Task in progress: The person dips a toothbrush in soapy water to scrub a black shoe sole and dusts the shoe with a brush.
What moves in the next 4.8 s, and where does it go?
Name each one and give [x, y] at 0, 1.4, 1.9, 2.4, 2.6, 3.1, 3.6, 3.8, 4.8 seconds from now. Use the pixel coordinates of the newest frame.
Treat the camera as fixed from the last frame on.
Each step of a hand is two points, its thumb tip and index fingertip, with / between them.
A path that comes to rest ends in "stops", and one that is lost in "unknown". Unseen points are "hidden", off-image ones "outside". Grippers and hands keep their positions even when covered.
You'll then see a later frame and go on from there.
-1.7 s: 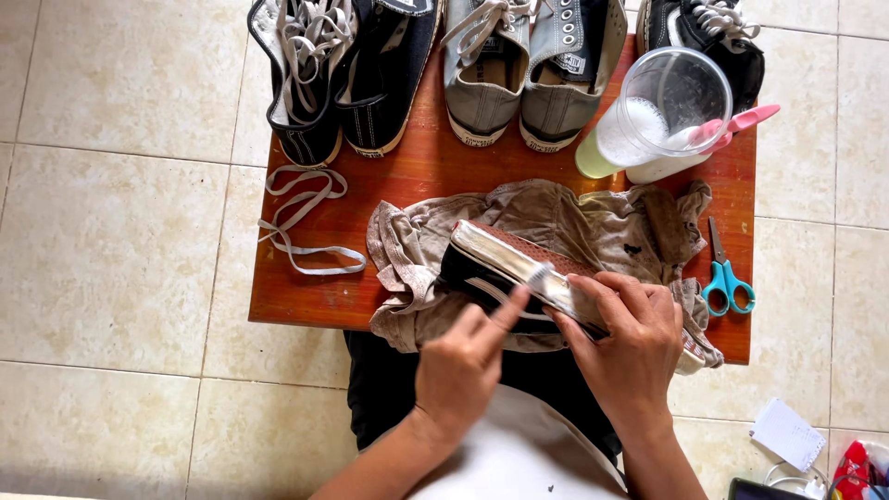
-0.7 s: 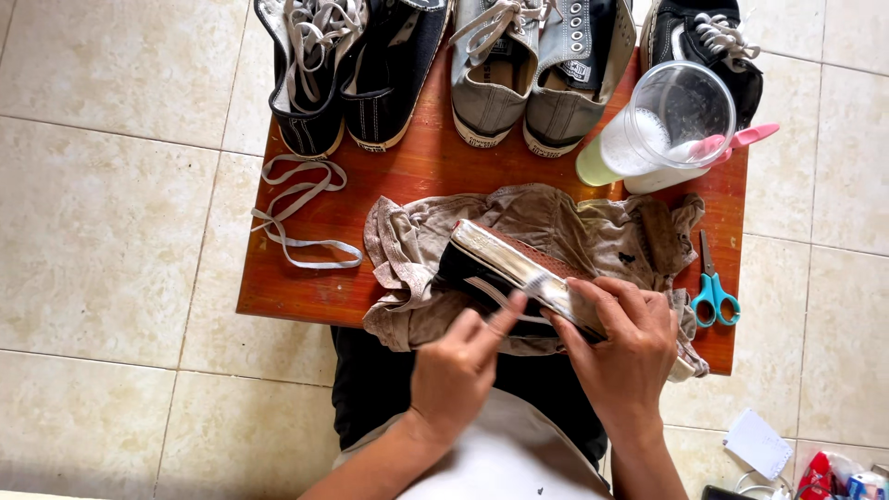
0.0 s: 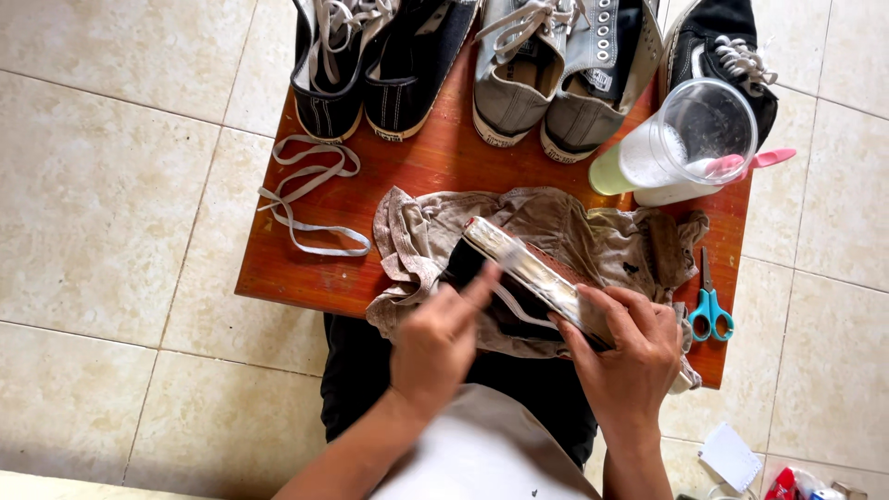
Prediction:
black laceless sneaker with white stripe: [547, 294] [535, 283] stops
clear toothbrush: [503, 262] [482, 234] [503, 259] [454, 224] [465, 235] [473, 234] [449, 222] [477, 238] [449, 224]
left hand: [467, 304]/[489, 265] [462, 283]/[473, 238] [476, 307]/[489, 257] [447, 266]/[446, 225] [455, 281]/[458, 237] [465, 285]/[459, 235] [445, 259]/[442, 226] [469, 284]/[464, 237] [442, 258]/[444, 226]
right hand: [560, 311]/[583, 289] [532, 285]/[552, 258] stops

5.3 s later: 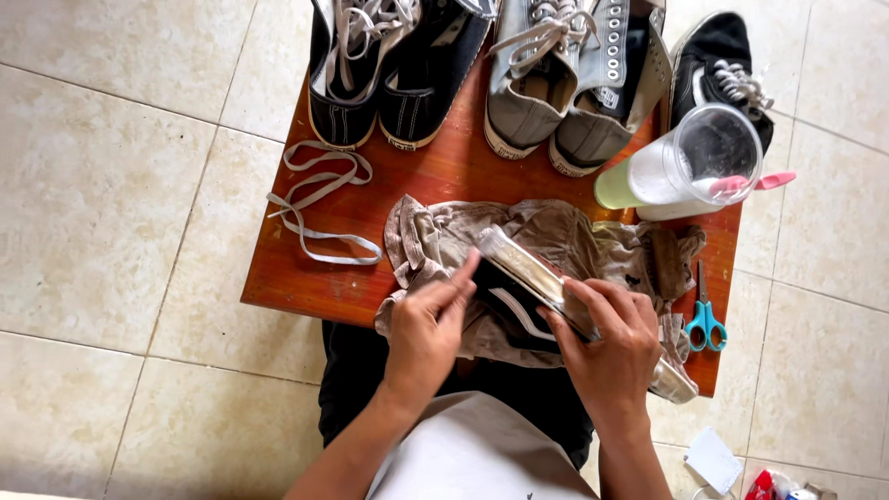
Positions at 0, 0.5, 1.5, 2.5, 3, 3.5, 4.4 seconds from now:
black laceless sneaker with white stripe: [546, 299] [550, 302] [559, 306] [566, 310] stops
clear toothbrush: [481, 247] [484, 254] [513, 274] [523, 286] [495, 258] [515, 281] [537, 298]
left hand: [473, 295]/[473, 250] [478, 303]/[478, 262] [495, 316]/[507, 283] [490, 328]/[520, 293] [457, 312]/[495, 270] [470, 328]/[513, 292] [497, 345]/[534, 308]

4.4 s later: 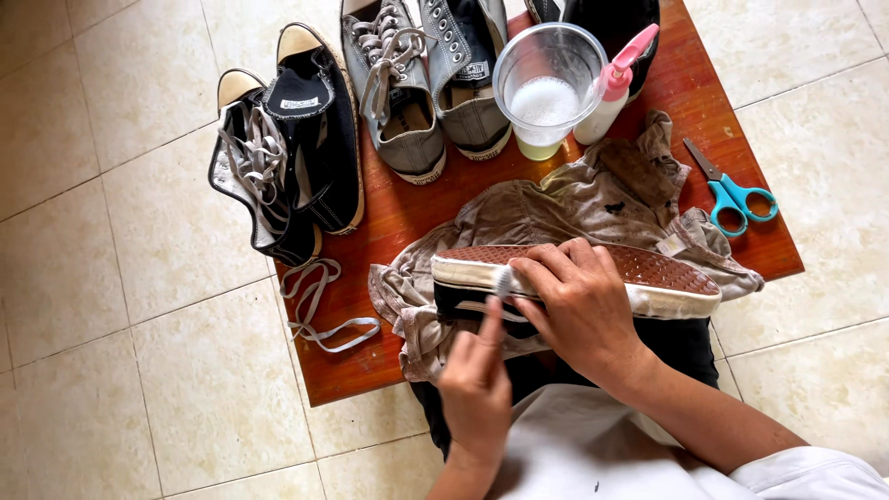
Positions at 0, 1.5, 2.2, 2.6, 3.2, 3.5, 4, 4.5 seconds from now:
black laceless sneaker with white stripe: [521, 287] [560, 287] [560, 293] [544, 298] [561, 276] [566, 260] [533, 265] [527, 246]
clear toothbrush: [499, 289] [506, 286] [522, 293] [482, 282] [487, 265] [480, 259] [467, 276] [479, 252]
left hand: [492, 346]/[492, 302] [492, 342]/[504, 293] [503, 342]/[509, 297] [476, 340]/[461, 302] [482, 322]/[478, 278] [486, 301]/[479, 262] [460, 316]/[445, 280] [472, 291]/[458, 251]
right hand: [512, 298]/[516, 261] [564, 307]/[578, 268] [565, 310]/[577, 271] [565, 307]/[577, 273] [590, 314]/[597, 259] [605, 277]/[604, 235] [577, 226]/[570, 180] [570, 206]/[585, 175]

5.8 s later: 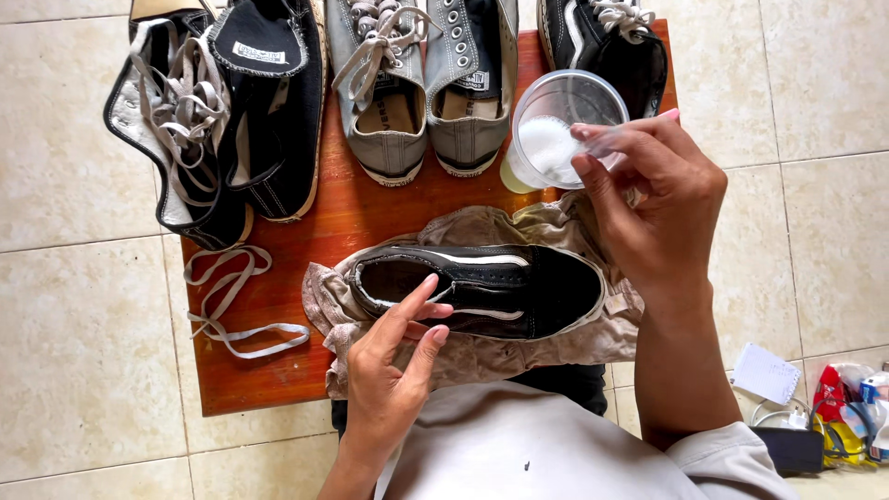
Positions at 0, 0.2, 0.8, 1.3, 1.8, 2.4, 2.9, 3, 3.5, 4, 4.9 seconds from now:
black laceless sneaker with white stripe: [479, 292] [479, 292] [479, 292] [479, 292] [479, 292] [500, 280] [488, 289] [490, 288] [486, 288] [486, 294] [452, 311]
clear toothbrush: [583, 147] [574, 154] [545, 133] [543, 133] [555, 125] [565, 104] stops
small brown shoe brush: hidden hidden hidden hidden hidden [603, 223] [556, 278] [549, 296] [542, 304] [623, 250] [463, 267]
left hand: [441, 327]/[431, 279] [456, 328]/[449, 280] [472, 305]/[473, 261] [521, 201]/[520, 138] [507, 211]/[523, 147] [505, 288]/[535, 267] [509, 310]/[523, 292] [501, 312]/[518, 298] [489, 311]/[500, 299] [472, 308]/[455, 275] [439, 344]/[456, 326]
right hand: [575, 149]/[583, 145] [570, 153]/[576, 148] [536, 161]/[526, 127] [555, 122]/[537, 118] [582, 120]/[566, 108] [611, 228]/[615, 210] [587, 294]/[572, 285] [586, 298]/[563, 303] [571, 303]/[554, 317] [601, 262]/[614, 239] [465, 289]/[452, 286]

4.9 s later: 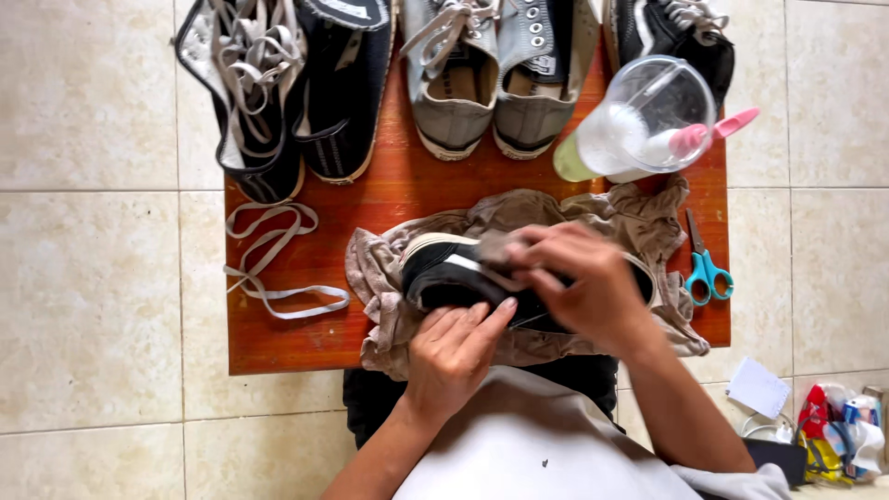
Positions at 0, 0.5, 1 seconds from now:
small brown shoe brush: [503, 251] [484, 232] [497, 217]
right hand: [521, 267]/[512, 261] [498, 251]/[500, 246] [516, 237]/[508, 227]

